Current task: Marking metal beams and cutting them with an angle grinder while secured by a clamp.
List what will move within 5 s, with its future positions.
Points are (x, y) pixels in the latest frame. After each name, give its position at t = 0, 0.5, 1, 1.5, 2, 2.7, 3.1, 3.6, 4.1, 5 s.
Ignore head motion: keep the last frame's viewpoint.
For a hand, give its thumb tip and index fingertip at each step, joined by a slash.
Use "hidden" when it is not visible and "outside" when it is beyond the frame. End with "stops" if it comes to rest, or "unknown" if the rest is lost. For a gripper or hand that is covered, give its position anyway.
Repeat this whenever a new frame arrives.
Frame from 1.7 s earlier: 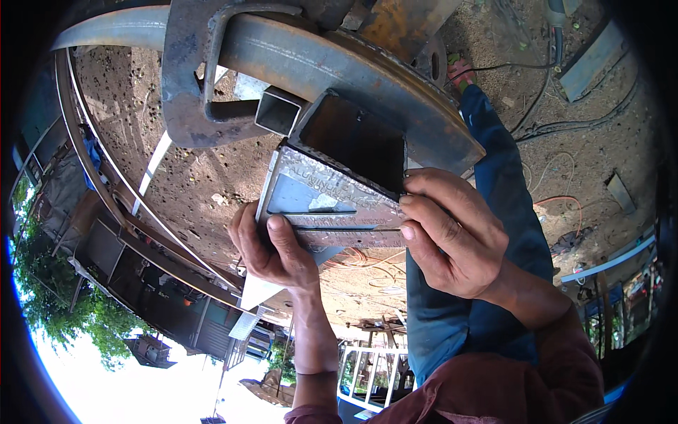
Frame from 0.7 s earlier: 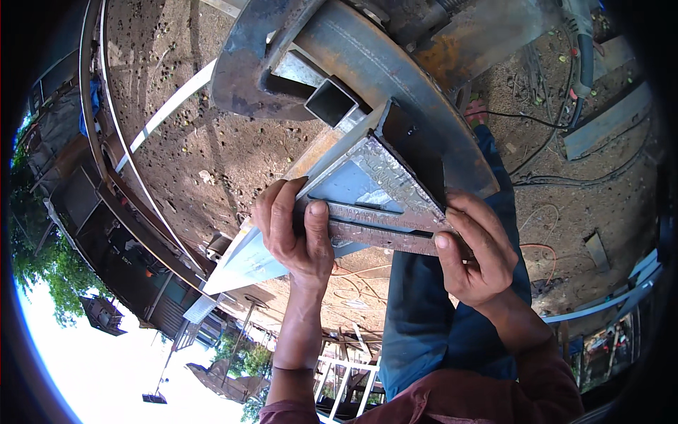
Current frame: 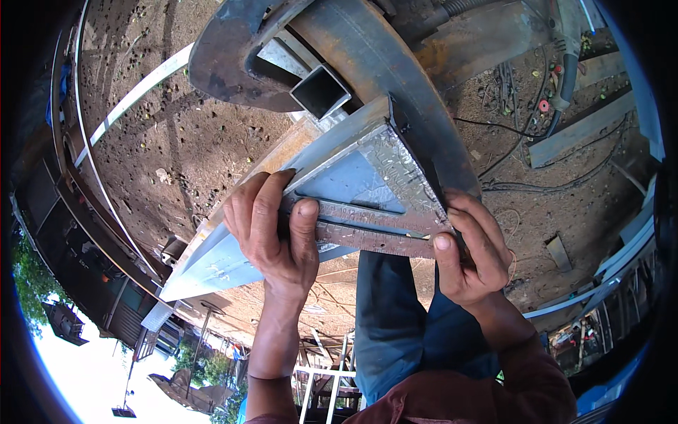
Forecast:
triangular metal speed square: (373, 201) (374, 200) (377, 198) (362, 193) (359, 194) (362, 195) (362, 191) (366, 193) stops
left hand: (318, 198)/(286, 173) (320, 197)/(287, 172) (321, 195)/(288, 170) (309, 191)/(283, 170) (300, 193)/(274, 168) (304, 192)/(276, 170) (351, 213)/(284, 174) (350, 212)/(285, 172) (354, 215)/(292, 173) (299, 196)/(278, 178)
right hand: (443, 232)/(451, 209) (443, 232)/(454, 205) (445, 231)/(455, 203) (435, 235)/(453, 211) (435, 232)/(452, 212) (437, 232)/(450, 208) (438, 232)/(451, 211) (439, 233)/(452, 208) (435, 208)/(438, 156) (459, 202)/(461, 159)

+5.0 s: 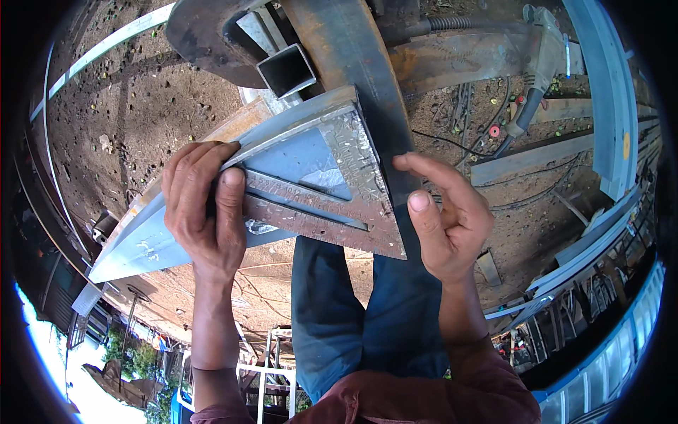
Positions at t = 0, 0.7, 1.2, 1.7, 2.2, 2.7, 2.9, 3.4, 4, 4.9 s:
triangular metal speed square: (316, 182) (182, 244) stops
grey angle grinder: (545, 55) (545, 55) (544, 71) (593, 234) (513, 298) (489, 280) (493, 282) (501, 296) (491, 286) (496, 274)
left hand: (247, 169)/(229, 148) (137, 271)/(112, 256) (415, 278)/(410, 265) (462, 303)/(440, 284) (499, 325)/(478, 313) (497, 326)/(468, 313) (497, 326)/(466, 311) (510, 330)/(476, 317) (501, 314)/(472, 304) (498, 325)/(471, 310)
right hand: (408, 197)/(416, 157) (560, 78)/(575, 79) (530, 38)/(548, 47) (588, 144)/(580, 128) (490, 203)/(472, 200) (435, 184)/(424, 169) (445, 195)/(423, 171) (449, 193)/(426, 168) (440, 179)/(423, 158) (436, 162)/(415, 145)

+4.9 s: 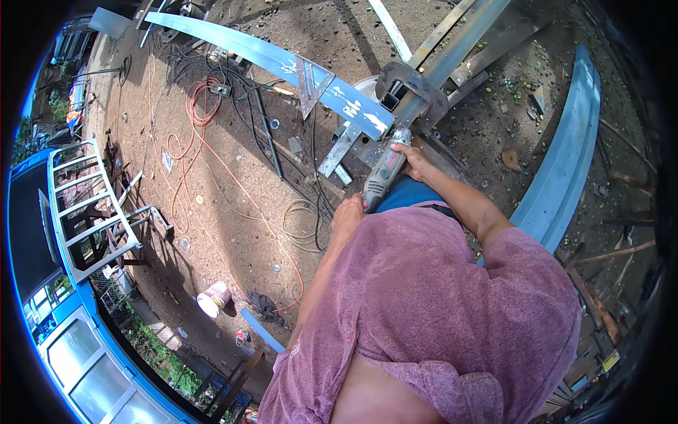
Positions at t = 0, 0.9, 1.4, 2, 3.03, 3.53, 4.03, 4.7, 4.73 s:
left hand: (365, 212)/(358, 200) (362, 216)/(356, 207) (363, 220)/(356, 207) (361, 222)/(354, 208) (363, 225)/(354, 209) (362, 221)/(354, 206) (362, 224)/(355, 211) stops
right hand: (393, 146)/(390, 148) (390, 150)/(388, 152) (388, 153)/(386, 155) (388, 154)/(385, 155) (387, 156)/(384, 158) stops

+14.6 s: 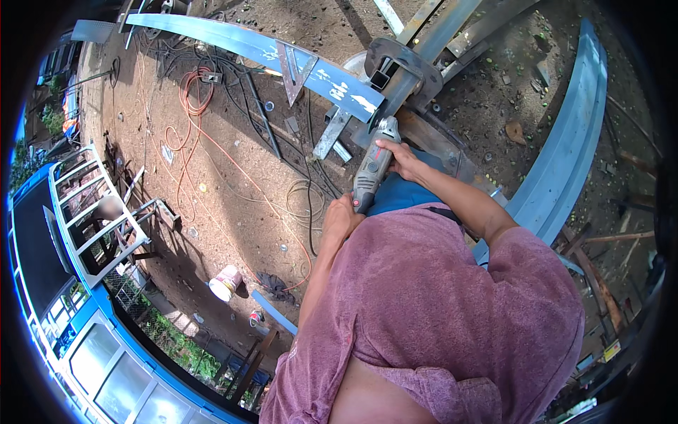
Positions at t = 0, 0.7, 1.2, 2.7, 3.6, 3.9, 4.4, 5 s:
grey angle grinder: (373, 164) (379, 152) (376, 159) (379, 152) (372, 165) (376, 158) (379, 153) (370, 165)
left hand: (358, 216)/(350, 199) (362, 202)/(355, 187) (360, 208)/(352, 192) (363, 200)/(353, 185) (358, 215)/(347, 199) (360, 208)/(349, 191) (363, 201)/(353, 181) (358, 214)/(346, 195)
right hand: (380, 143)/(378, 148) (386, 130)/(384, 135) (382, 137)/(380, 142) (388, 129)/(385, 134) (378, 143)/(374, 150) (382, 137)/(378, 144) (386, 130)/(382, 136) (378, 142)/(374, 149)

